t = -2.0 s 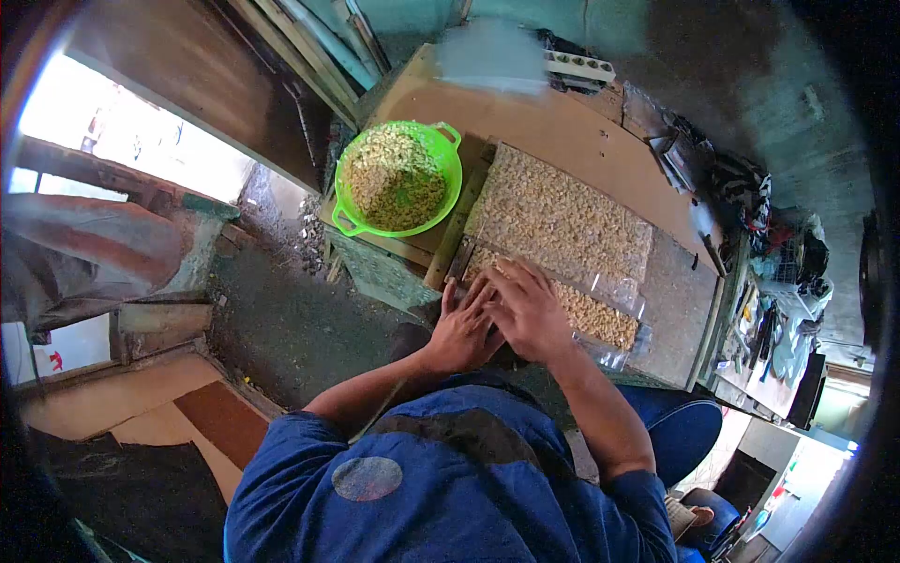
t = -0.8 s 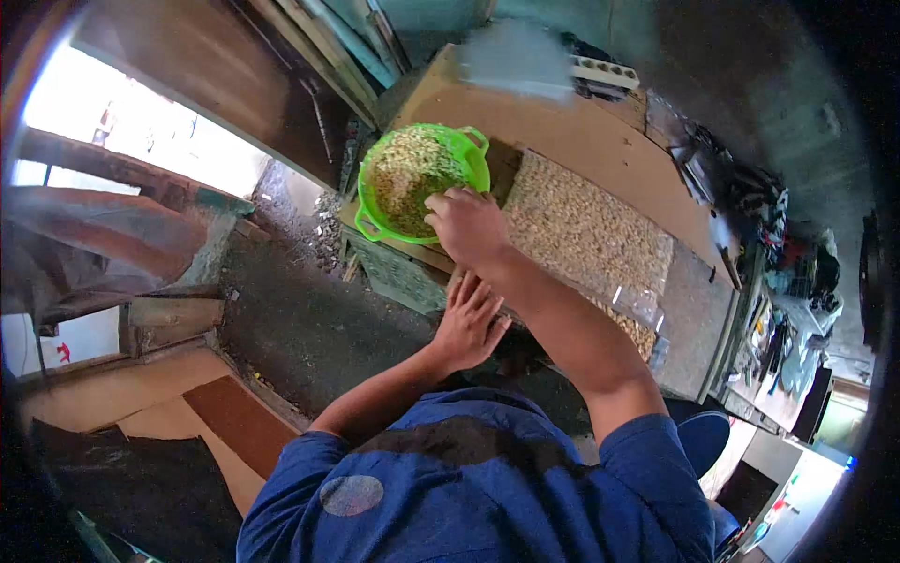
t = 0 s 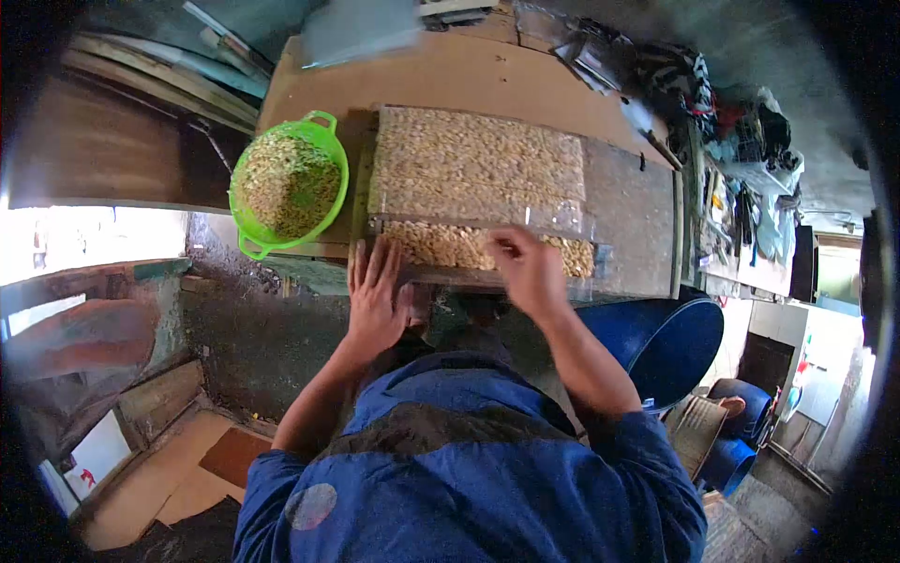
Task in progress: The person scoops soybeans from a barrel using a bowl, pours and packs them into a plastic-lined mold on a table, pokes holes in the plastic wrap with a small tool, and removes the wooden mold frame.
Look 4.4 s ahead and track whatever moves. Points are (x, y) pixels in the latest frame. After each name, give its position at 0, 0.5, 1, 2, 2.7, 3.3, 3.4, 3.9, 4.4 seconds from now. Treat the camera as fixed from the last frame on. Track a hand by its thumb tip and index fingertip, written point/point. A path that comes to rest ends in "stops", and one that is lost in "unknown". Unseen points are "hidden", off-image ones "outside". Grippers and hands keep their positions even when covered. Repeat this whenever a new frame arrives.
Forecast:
soybean pack in clear plastic wrap: (475, 249) (475, 249) (475, 249) (506, 256) (501, 254) (499, 250) (499, 250) (495, 250) (490, 247)
left hand: (407, 285)/(397, 244) (409, 281)/(400, 243) (410, 280)/(398, 241) (410, 280)/(400, 241) (413, 286)/(404, 243) (393, 245)/(393, 228) (394, 242)/(393, 223) (393, 240)/(392, 214) (483, 310)/(496, 269)
right hand: (491, 245)/(494, 234) (579, 270)/(577, 260) (590, 266)/(592, 257) (584, 284)/(604, 263) (563, 294)/(587, 260) (594, 263)/(595, 247) (595, 261)/(597, 245) (547, 266)/(554, 246) (502, 290)/(513, 253)

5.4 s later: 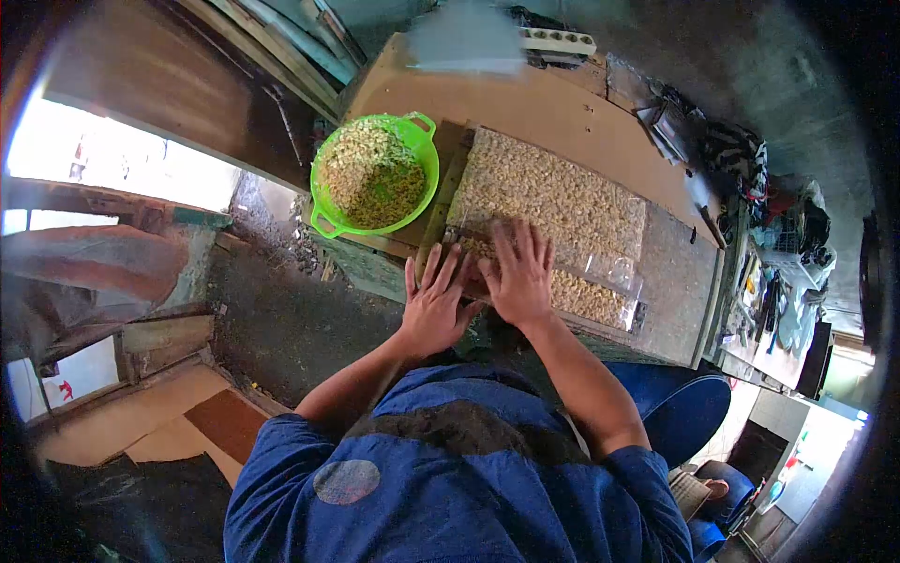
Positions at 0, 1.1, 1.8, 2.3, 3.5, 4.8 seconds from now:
left hand: (478, 305)/(466, 257) (521, 288)/(535, 244) (554, 297)/(568, 278) (544, 303)/(565, 286) (564, 314)/(577, 280) (553, 337)/(570, 301)
right hand: (480, 265)/(493, 228) (611, 332)/(631, 312) (632, 319)/(649, 299) (612, 324)/(621, 301) (615, 329)/(612, 312) (639, 353)/(660, 324)

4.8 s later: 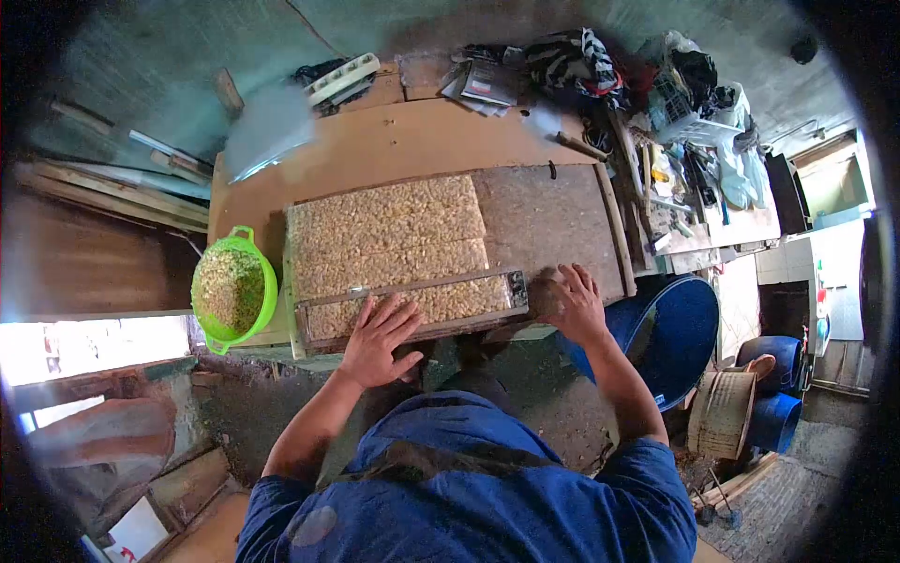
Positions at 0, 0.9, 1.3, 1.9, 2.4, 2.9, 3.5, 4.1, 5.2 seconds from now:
small dark poking tool: (553, 170) (545, 161) (554, 169) (446, 321) (421, 318) (472, 324) (527, 326) (502, 305) (466, 311)
left hand: (420, 354)/(420, 315) (417, 350)/(418, 313) (418, 350)/(418, 315) (409, 352)/(409, 322) (410, 352)/(408, 323) (420, 346)/(415, 312) (487, 344)/(490, 309) (475, 348)/(478, 320) (449, 359)/(448, 328)
right hand: (546, 317)/(552, 278) (551, 165)/(557, 160) (564, 171)/(568, 166) (455, 329)/(457, 321) (427, 323)/(429, 317) (479, 333)/(482, 326) (532, 335)/(537, 329) (509, 310)/(511, 306) (474, 317)/(476, 310)

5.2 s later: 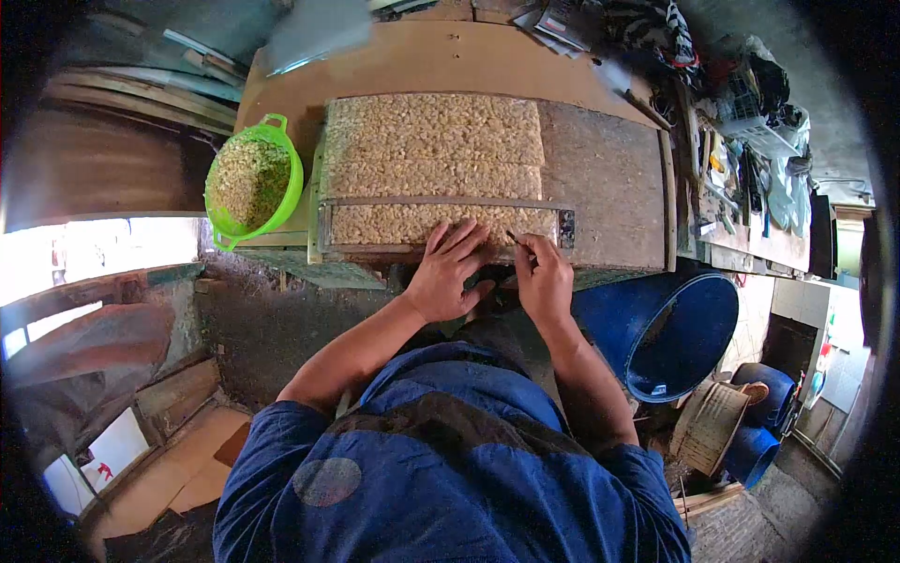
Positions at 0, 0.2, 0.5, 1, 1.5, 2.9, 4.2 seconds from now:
small dark poking tool: (513, 238) (505, 236) (519, 243) (466, 238) (438, 237) (374, 235) (345, 219)
left hand: (483, 288)/(488, 254) (482, 286)/(490, 252) (468, 285)/(475, 250) (418, 280)/(423, 244) (404, 284)/(406, 251) (361, 284)/(362, 247) (347, 279)/(333, 239)
right hand: (521, 246)/(525, 239) (512, 246)/(515, 238) (525, 253)/(529, 244) (475, 249)/(480, 243) (446, 246)/(450, 238) (383, 242)/(383, 233) (352, 223)/(355, 217)

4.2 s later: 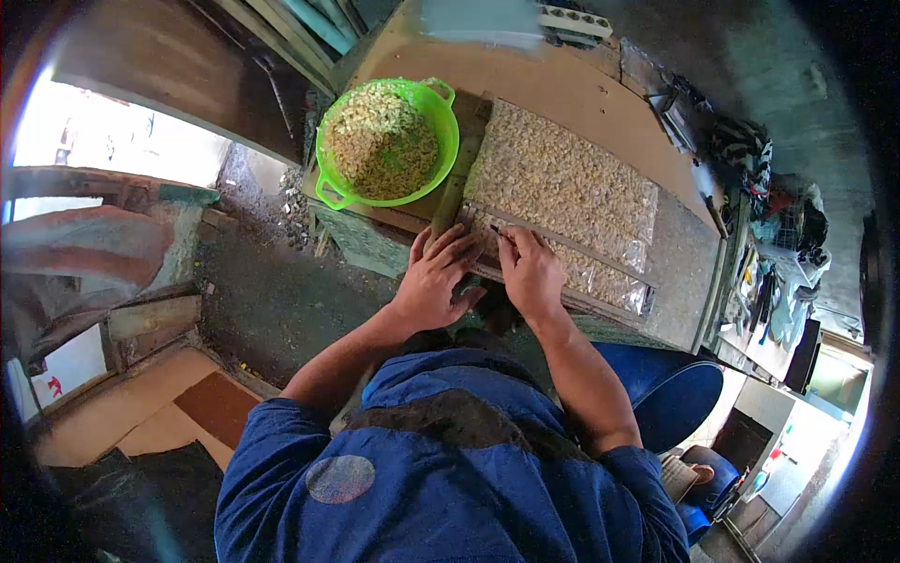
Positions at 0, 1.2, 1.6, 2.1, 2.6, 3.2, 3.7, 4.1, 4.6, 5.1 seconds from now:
small dark poking tool: (496, 231) (647, 296) (663, 308) (668, 333) (667, 313) (676, 316) (723, 342) (726, 316) (722, 308) (723, 305)
left hand: (479, 292)/(481, 247) (556, 309)/(566, 267) (571, 313)/(583, 271) unknown
right hand: (504, 239)/(508, 233) (648, 305)/(651, 300) (663, 315)/(666, 311) (667, 342)/(670, 337) (669, 324)/(670, 317) (676, 324)/(676, 322) (722, 344)/(720, 343) (730, 321)/(730, 319) (727, 312)/(725, 311) (727, 310)/(726, 310)

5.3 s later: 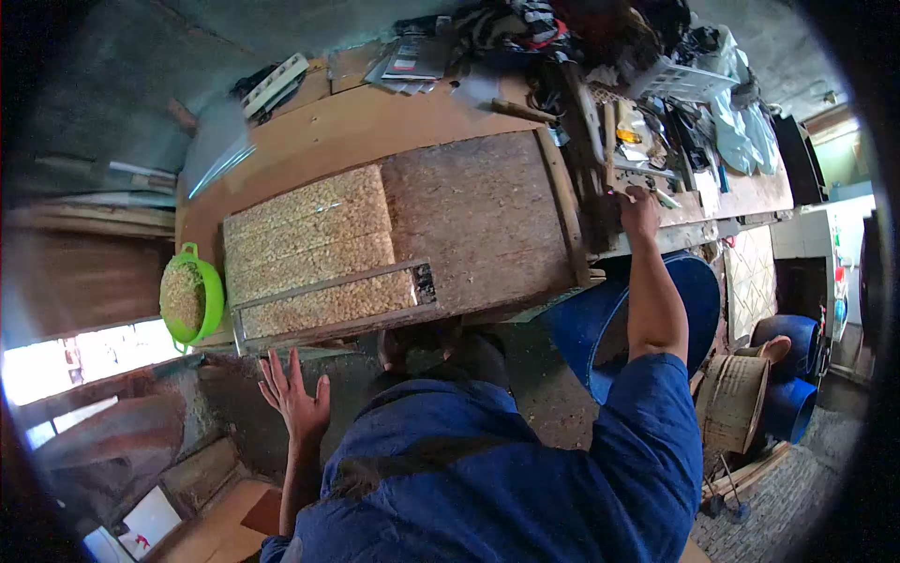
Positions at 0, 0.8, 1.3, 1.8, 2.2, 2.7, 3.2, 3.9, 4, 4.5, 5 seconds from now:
wooden mold frame: (333, 307) (331, 303) (332, 303) (319, 320) (339, 352) (335, 342) (334, 340) (333, 334) (332, 334) (337, 336) (347, 335)
soybean pack in clear plastic wrap: (329, 305) (329, 305) (329, 305) (329, 305) (329, 305) (321, 302) (311, 302) (293, 308) stops
left hand: (322, 380)/(291, 350) (260, 351)/(231, 339) (253, 345)/(234, 331) (240, 372)/(216, 355) (261, 391)/(241, 373) (259, 378)/(239, 363) (258, 376)/(239, 361) (248, 328)/(245, 328) (246, 325)/(242, 326) (246, 323)/(243, 324) (237, 336)/(230, 333)
right hand: (625, 194)/(629, 191) (445, 296)/(447, 285) (444, 298)/(447, 286) (444, 324)/(446, 299) (450, 355)/(454, 337) (437, 342)/(445, 327) (428, 338)/(437, 327) (410, 335)/(425, 334) stops

